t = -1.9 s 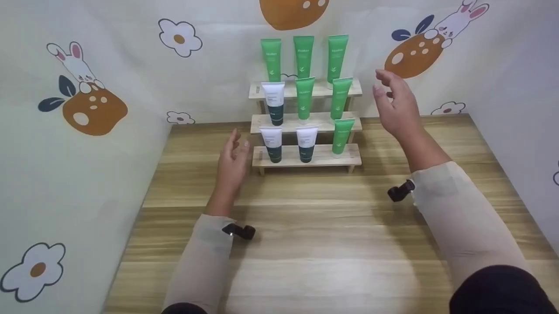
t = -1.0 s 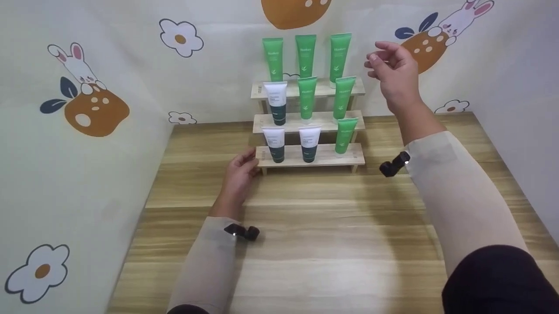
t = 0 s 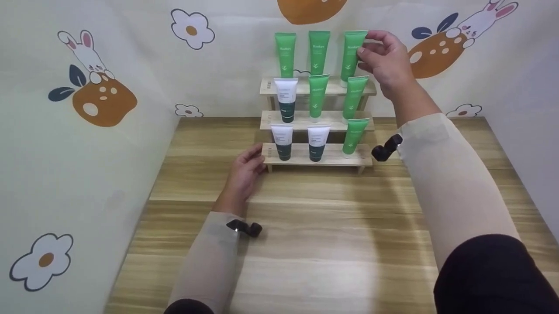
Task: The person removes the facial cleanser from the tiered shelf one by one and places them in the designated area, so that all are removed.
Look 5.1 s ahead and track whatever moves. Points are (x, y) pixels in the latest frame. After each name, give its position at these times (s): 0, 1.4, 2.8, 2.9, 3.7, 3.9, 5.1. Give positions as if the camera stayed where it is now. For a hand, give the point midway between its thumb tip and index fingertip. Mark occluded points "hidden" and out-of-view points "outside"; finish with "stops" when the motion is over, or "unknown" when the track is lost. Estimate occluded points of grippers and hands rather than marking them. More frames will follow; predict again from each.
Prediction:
green facial cleanser tube: (351, 56) (397, 93) (390, 133) (388, 133) (387, 136) stops
right hand: (358, 45) (403, 79) (394, 119) (393, 119) (393, 120) (395, 121) (393, 74)

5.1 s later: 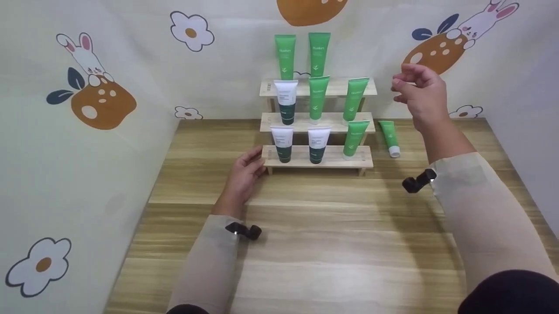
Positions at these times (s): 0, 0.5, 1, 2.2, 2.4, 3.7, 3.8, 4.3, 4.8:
green facial cleanser tube: (319, 55) (319, 55) (319, 55) (318, 55) (321, 55) (395, 64) (400, 69) (413, 98) (415, 121)
right hand: (393, 76) (377, 59) (354, 46) (323, 42) (325, 42) (407, 44) (412, 47) (422, 76) (421, 101)

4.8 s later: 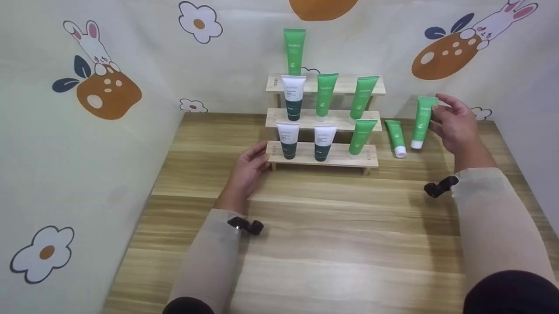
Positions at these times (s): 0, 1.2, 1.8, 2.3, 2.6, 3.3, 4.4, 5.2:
green facial cleanser tube: (423, 122) (418, 135) stops
right hand: (429, 101) (422, 115) (416, 119) (419, 121) (423, 118) (414, 83) (361, 33) (311, 37)

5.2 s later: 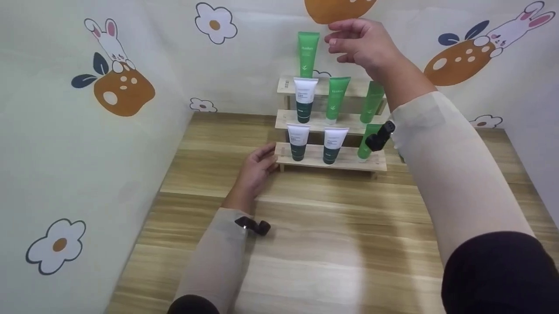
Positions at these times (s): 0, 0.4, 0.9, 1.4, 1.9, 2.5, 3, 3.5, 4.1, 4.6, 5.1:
green facial cleanser tube: (307, 55) (307, 55) (307, 55) (327, 50) (373, 51) (422, 62) (444, 92) (457, 117) (456, 137) stops
right hand: (325, 40) (314, 43) (310, 42) (334, 34) (384, 32) (437, 42) (460, 71) (470, 99) (460, 119) unknown

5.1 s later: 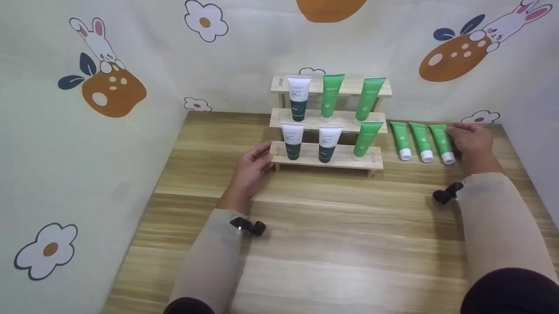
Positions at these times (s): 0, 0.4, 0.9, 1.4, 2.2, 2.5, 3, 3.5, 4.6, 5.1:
green facial cleanser tube: (369, 99) (369, 99) (369, 99) (369, 99) (369, 99) (369, 99) (370, 99) (387, 98) (440, 115) (470, 124)

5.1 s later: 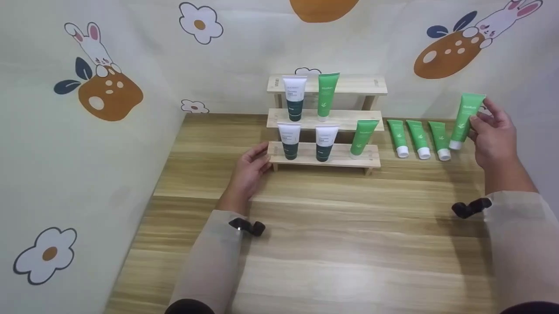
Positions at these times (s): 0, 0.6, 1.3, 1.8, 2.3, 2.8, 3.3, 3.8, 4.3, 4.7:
green facial cleanser tube: (465, 120) (469, 133) (461, 141) stops
right hand: (473, 108) (477, 122) (469, 126) (472, 127) (471, 112) (437, 92) (402, 89) (361, 85) (339, 80) (335, 82)

